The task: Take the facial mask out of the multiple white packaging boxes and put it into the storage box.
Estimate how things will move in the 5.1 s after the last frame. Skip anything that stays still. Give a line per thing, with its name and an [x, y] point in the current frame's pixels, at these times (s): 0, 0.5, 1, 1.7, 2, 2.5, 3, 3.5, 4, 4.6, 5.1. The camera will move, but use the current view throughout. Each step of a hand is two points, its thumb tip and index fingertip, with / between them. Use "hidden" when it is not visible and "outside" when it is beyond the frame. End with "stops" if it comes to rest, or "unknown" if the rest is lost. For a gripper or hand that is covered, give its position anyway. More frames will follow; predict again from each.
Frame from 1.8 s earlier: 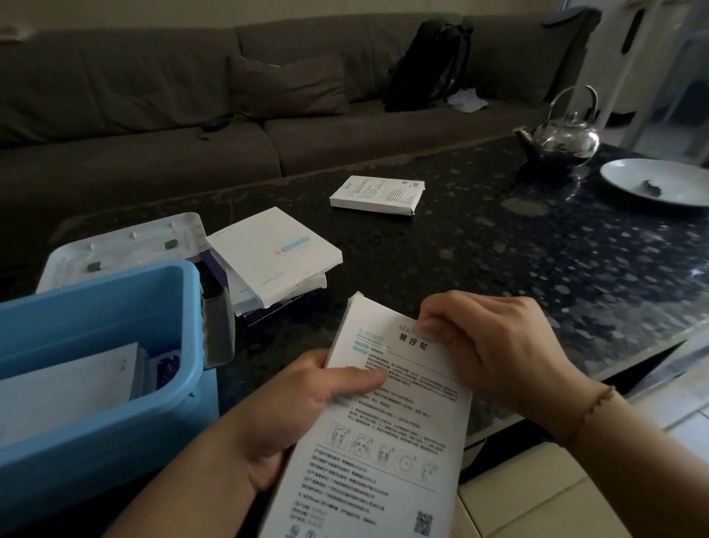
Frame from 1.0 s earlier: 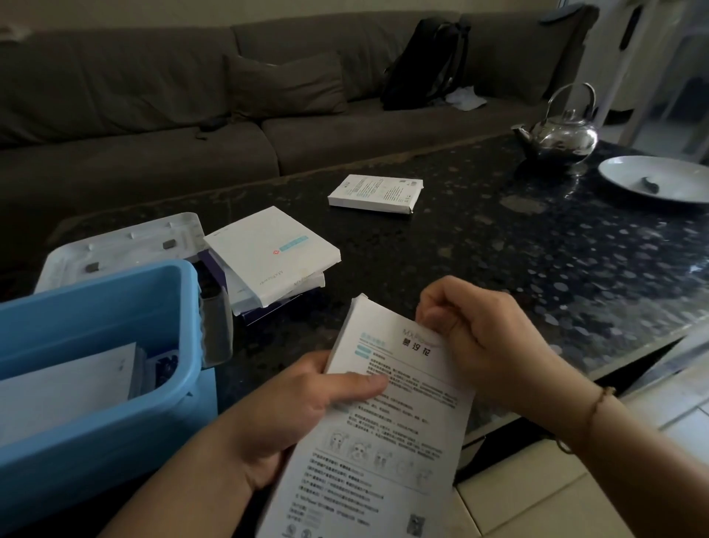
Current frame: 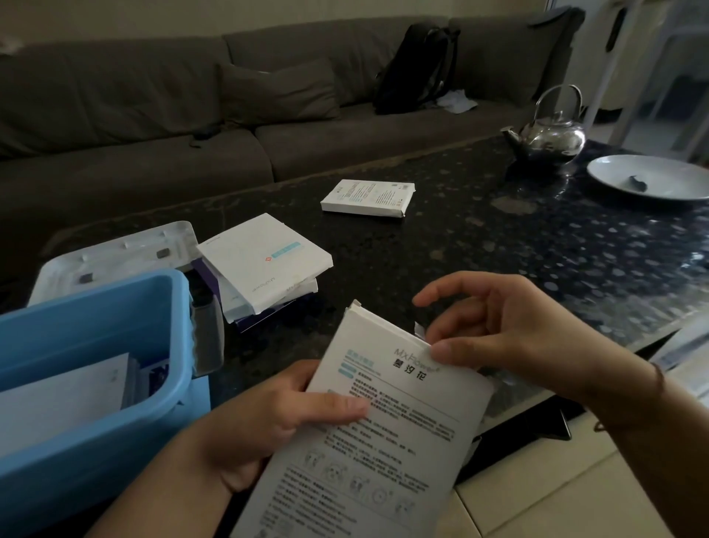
white facial mask box: [368, 438] [379, 417] [364, 324] [373, 331] [356, 299] [385, 318] [387, 314] [391, 311] [396, 318] [385, 314] [386, 331]
white facial mask sachet: hidden hidden hidden hidden hidden hidden hidden hidden hidden [431, 372] [368, 314]
left hand: [368, 411]/[392, 401] [376, 390]/[398, 359] [320, 271]/[295, 223] [303, 275]/[321, 299] [296, 303]/[322, 295] [341, 340]/[355, 307] [320, 342]/[359, 298] [330, 353]/[372, 303] [350, 372]/[395, 323] [360, 373]/[394, 329] [390, 362]/[437, 373]
right hand: [438, 355]/[414, 304] [457, 273]/[429, 282] [412, 279]/[419, 234] [473, 291]/[478, 308] [441, 278]/[432, 281] [459, 313]/[448, 317] [440, 342]/[434, 344] [391, 375]/[395, 333] [417, 377]/[407, 371] [487, 373]/[472, 375] unknown

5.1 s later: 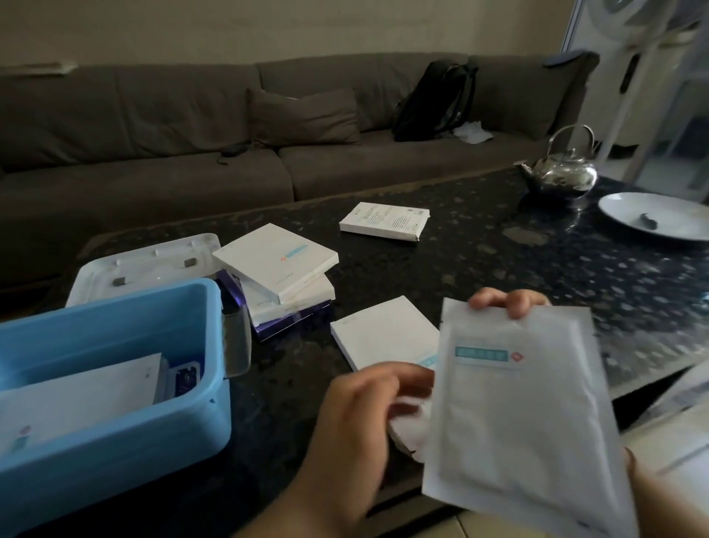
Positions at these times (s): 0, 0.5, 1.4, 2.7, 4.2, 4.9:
white facial mask box: [397, 349] [411, 378] stops
white facial mask sachet: [392, 331] [321, 251] [86, 370] [41, 421] [74, 404] [74, 404]
left hand: [405, 375]/[447, 389] [316, 274]/[316, 253] outside outside outside [200, 213]/[210, 233]

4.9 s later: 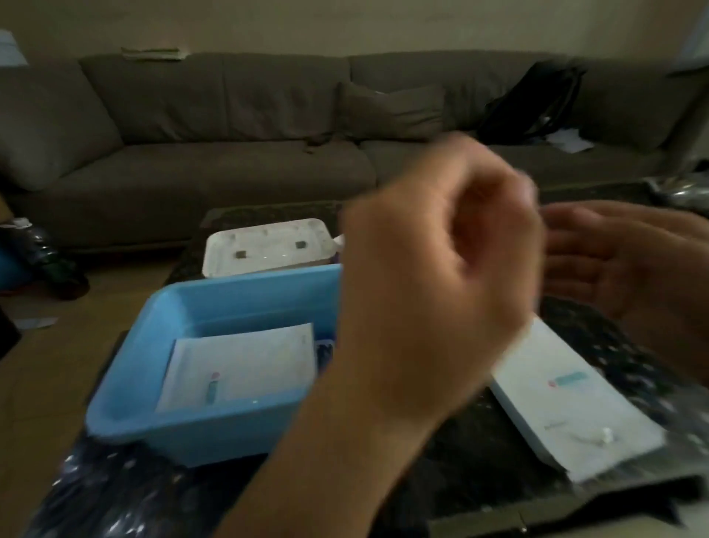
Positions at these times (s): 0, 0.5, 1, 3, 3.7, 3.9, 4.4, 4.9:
white facial mask box: [563, 394] [536, 379] [536, 356] [521, 401] stops
white facial mask sachet: hidden hidden hidden [657, 400] [623, 335] [619, 328] [391, 244] [242, 352]
left hand: [483, 210]/[485, 229] [581, 468]/[555, 438] [549, 360]/[537, 387] [626, 410]/[623, 412] [518, 280]/[535, 287] [499, 262]/[511, 270] [272, 152]/[305, 205] [99, 206]/[116, 215]
right hand: [565, 236]/[520, 232] [674, 414]/[677, 412] [576, 437]/[561, 397] outside outside/[629, 365] outside/[640, 371] [452, 220]/[432, 227] [260, 312]/[260, 318]

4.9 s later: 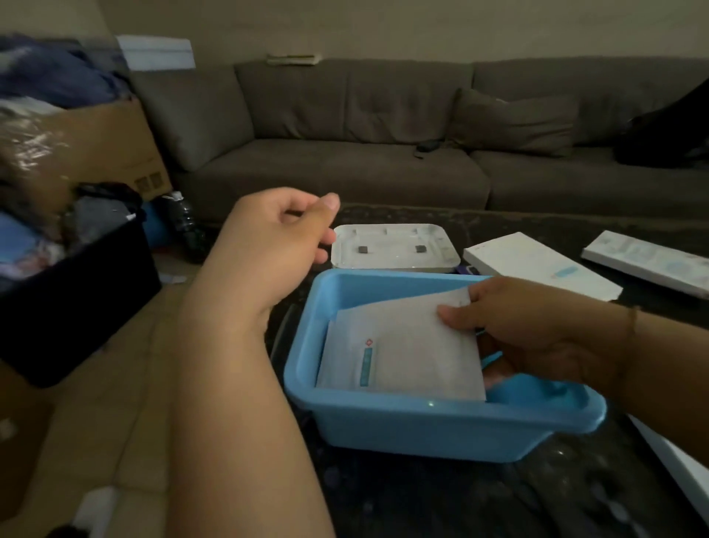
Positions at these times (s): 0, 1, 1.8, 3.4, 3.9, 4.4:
white facial mask box: [681, 466] [681, 466] outside outside [706, 477] [706, 477]
white facial mask sachet: [408, 349] [393, 364] [395, 357] stops
left hand: [333, 190]/[336, 199] [376, 192]/[371, 200] outside outside outside outside
right hand: [435, 313]/[429, 319] [422, 362]/[431, 346] outside outside unknown

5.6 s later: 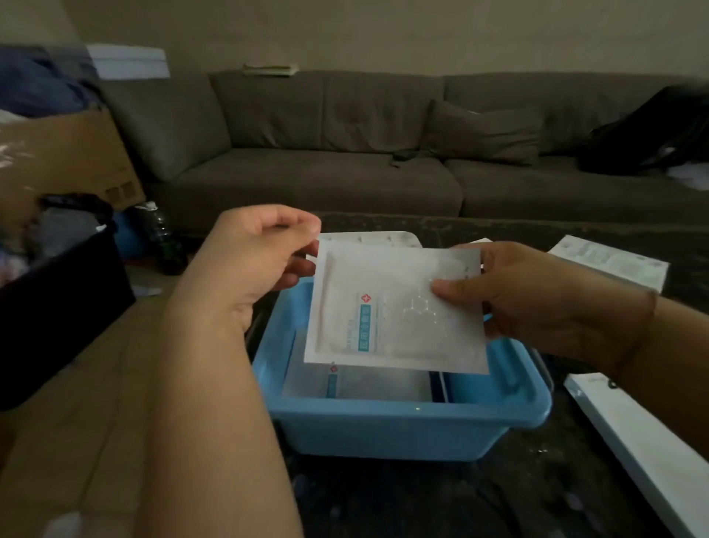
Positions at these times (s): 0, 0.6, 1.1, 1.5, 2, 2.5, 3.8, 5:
white facial mask box: [648, 449] [648, 449] [648, 449] [648, 449] [648, 449] [648, 449] [696, 434] [682, 496]
white facial mask sachet: [399, 308] [363, 362] [365, 363] [369, 366] [391, 366] stops
left hand: [317, 221]/[326, 219] [298, 197]/[302, 199] [378, 311]/[373, 305] [375, 312]/[366, 318] [469, 273]/[453, 276] outside outside outside
right hand: [430, 284]/[420, 272] [381, 349]/[380, 337] [393, 337]/[389, 306] [426, 348]/[408, 335] [504, 302]/[470, 276] outside outside outside

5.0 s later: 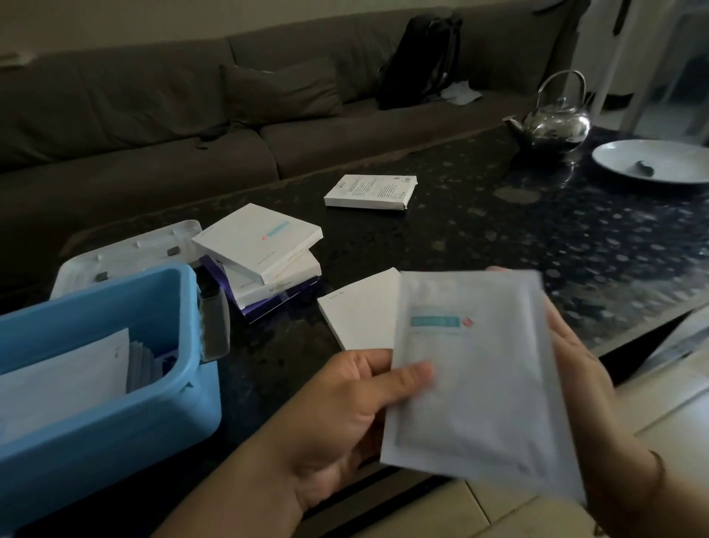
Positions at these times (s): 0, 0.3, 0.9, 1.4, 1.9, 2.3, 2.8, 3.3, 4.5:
white facial mask box: [369, 316] [369, 316] [369, 316] [369, 316] [369, 316] [369, 316] [369, 316] [369, 316] [405, 332]
white facial mask sachet: [476, 377] [418, 323] [404, 299] [188, 238] [32, 373] [64, 394] [46, 400] [45, 393] [45, 393]
left hand: [444, 373]/[458, 379] [395, 328]/[403, 321] [315, 263]/[327, 260] [29, 228]/[66, 256] outside outside outside [357, 328]/[340, 316] [386, 330]/[391, 335]
right hand: [640, 207]/[668, 216] [491, 333]/[418, 357] [447, 324]/[419, 324] [265, 248]/[236, 244] [53, 328]/[51, 336] [70, 368]/[90, 370] [92, 375]/[125, 372] [316, 203]/[296, 203] [426, 389]/[410, 383]

